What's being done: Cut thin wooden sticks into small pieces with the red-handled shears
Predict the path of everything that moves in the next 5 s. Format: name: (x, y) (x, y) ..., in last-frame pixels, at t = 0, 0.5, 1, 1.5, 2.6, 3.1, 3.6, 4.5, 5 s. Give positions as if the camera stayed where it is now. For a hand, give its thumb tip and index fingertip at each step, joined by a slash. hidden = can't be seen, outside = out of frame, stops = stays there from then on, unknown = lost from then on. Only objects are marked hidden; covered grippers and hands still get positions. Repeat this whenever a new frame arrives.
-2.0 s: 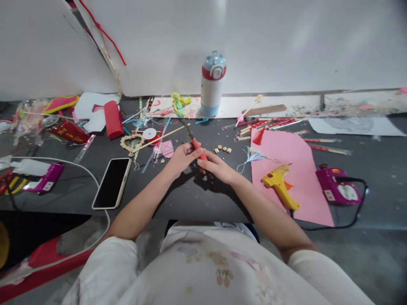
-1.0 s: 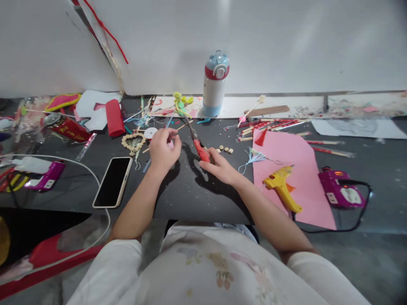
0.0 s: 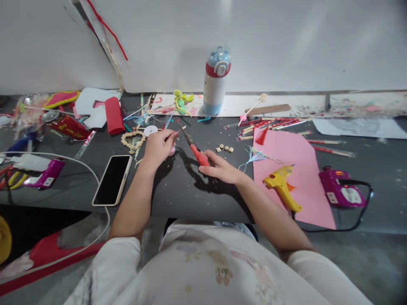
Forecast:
thin wooden stick: (162, 146) (160, 137) (160, 137) (160, 137) (160, 143) (160, 145) (160, 137) stops
left hand: (178, 134)/(177, 142) (197, 145)/(196, 151) (204, 150)/(204, 145) (204, 147)/(204, 147) (177, 135)/(173, 145) (178, 136)/(173, 146) (198, 144)/(197, 147) (205, 149)/(203, 145) (176, 135)/(177, 129)
right hand: (199, 168)/(205, 164) (200, 161)/(206, 161) (200, 163)/(197, 154) (201, 161)/(203, 158) (197, 173)/(206, 163) (197, 171)/(205, 165) (198, 163)/(206, 162) (198, 163)/(197, 157) (199, 162)/(206, 161)

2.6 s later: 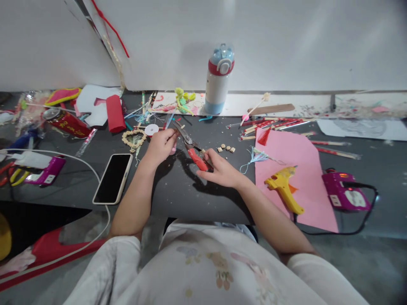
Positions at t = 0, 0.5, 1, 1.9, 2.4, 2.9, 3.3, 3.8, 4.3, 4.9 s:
red-handled shears: (193, 152) (193, 152) (198, 148) (197, 146) (198, 146) (196, 150) (196, 151) (195, 151) (200, 145) (198, 145)
left hand: (178, 134)/(174, 144) (179, 136)/(174, 145) (199, 144)/(198, 147) (206, 149)/(205, 145) (177, 134)/(178, 129) (178, 133)/(179, 132) (177, 133)/(178, 132) (177, 133)/(178, 137) (183, 135)/(183, 136) (206, 154)/(203, 145)
right hand: (198, 173)/(207, 164) (198, 171)/(206, 165) (199, 163)/(207, 162) (199, 163)/(198, 156) (199, 162)/(207, 161) (199, 167)/(208, 163) (199, 169)/(207, 163) (199, 170)/(207, 163) (201, 161)/(209, 160) (200, 163)/(208, 161)

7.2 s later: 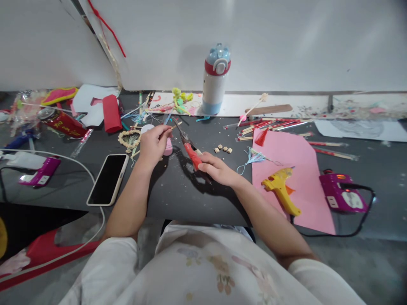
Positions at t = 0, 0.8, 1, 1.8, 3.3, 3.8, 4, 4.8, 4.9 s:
red-handled shears: (190, 150) (189, 150) (190, 150) (194, 143) stops
left hand: (171, 131)/(173, 130) (170, 130)/(172, 127) (171, 132)/(173, 128) (202, 149)/(201, 145) (204, 153)/(204, 146) stops
right hand: (198, 165)/(197, 171) (198, 165)/(196, 170) (197, 166)/(198, 166) (198, 160)/(205, 156) (193, 162)/(194, 166) (193, 162)/(196, 167) (193, 163)/(195, 167) (195, 162)/(196, 155) (195, 163)/(194, 162)

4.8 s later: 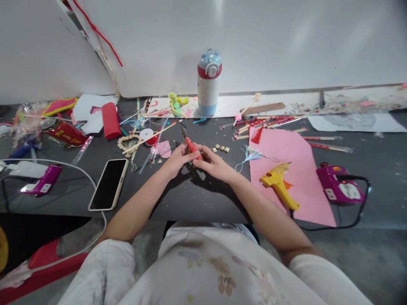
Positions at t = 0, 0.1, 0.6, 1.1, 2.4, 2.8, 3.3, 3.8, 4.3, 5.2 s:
thin wooden stick: (151, 138) (151, 138) (153, 142) (149, 142) (149, 129) (149, 129) (149, 129) (149, 129) (147, 146) (146, 146)
left hand: (200, 153)/(198, 147) (200, 153)/(199, 147) (171, 134)/(170, 130) (165, 132)/(167, 133) (181, 138)/(182, 143) (197, 146)/(200, 148) (198, 147)/(198, 154) (185, 140)/(186, 146) (169, 134)/(169, 132) (168, 134)/(171, 138)
right hand: (194, 162)/(194, 155) (194, 162)/(192, 162) (193, 165)/(195, 167) (192, 172)/(193, 173) (193, 160)/(192, 158) (192, 162)/(190, 160) (193, 162)/(191, 162) unknown

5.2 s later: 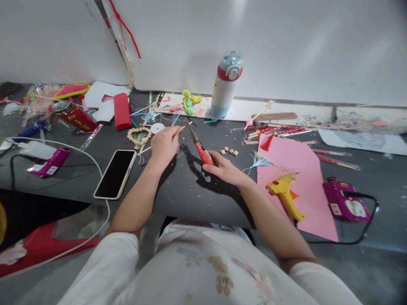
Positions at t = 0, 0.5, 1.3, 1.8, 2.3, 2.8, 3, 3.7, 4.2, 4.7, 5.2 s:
red-handled shears: (200, 148) (199, 150) (201, 152) (196, 166) (195, 171) (208, 178) stops
thin wooden stick: (163, 140) (165, 141) (157, 137) (165, 141) (170, 146) (192, 155) (194, 157) (191, 160) stops
left hand: (181, 130)/(182, 134) (181, 128)/(183, 131) (169, 124)/(171, 124) (181, 128)/(181, 130) (188, 134)/(188, 136) (205, 150)/(205, 152) (208, 153)/(207, 155) (208, 158)/(209, 157) (206, 156)/(206, 155) stops
right hand: (202, 166)/(201, 155) (202, 168)/(204, 155) (210, 165)/(210, 159) (210, 174)/(210, 169) (204, 181)/(208, 174) (220, 143)/(218, 157) (219, 143)/(219, 158) (215, 147)/(215, 161) (219, 142)/(215, 160) (214, 146)/(216, 160) (215, 145)/(217, 158)

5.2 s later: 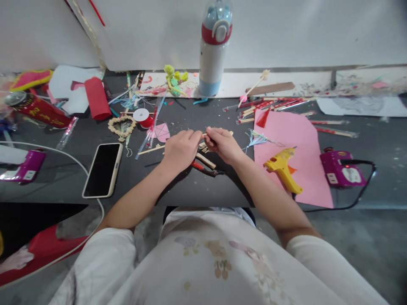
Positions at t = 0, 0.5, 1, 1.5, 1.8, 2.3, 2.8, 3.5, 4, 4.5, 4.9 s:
red-handled shears: (201, 164) (201, 164) (201, 164) (201, 164) (201, 164) (201, 164) (201, 164) (201, 164) (188, 160) (185, 158) (193, 143)
thin wooden stick: (174, 143) (175, 144) (175, 144) (176, 145) (175, 144) (176, 145) (177, 145) (163, 137) (151, 133) (151, 130) (155, 128)
left hand: (201, 139)/(199, 139) (200, 140)/(200, 138) (201, 141)/(201, 140) (201, 146)/(201, 144) (201, 143)/(200, 141) (203, 141)/(203, 136) (200, 142)/(203, 135) (190, 129)/(190, 125) (177, 120)/(177, 122) (172, 115)/(172, 116) (168, 116)/(171, 118)
right hand: (206, 126)/(209, 142) (207, 125)/(210, 142) (215, 118)/(217, 133) (215, 121)/(217, 134) (213, 123)/(215, 132) (208, 127)/(210, 141) (209, 128)/(208, 142) (206, 130)/(214, 142) (193, 164)/(198, 161) (192, 163)/(196, 161) (198, 141)/(202, 150)

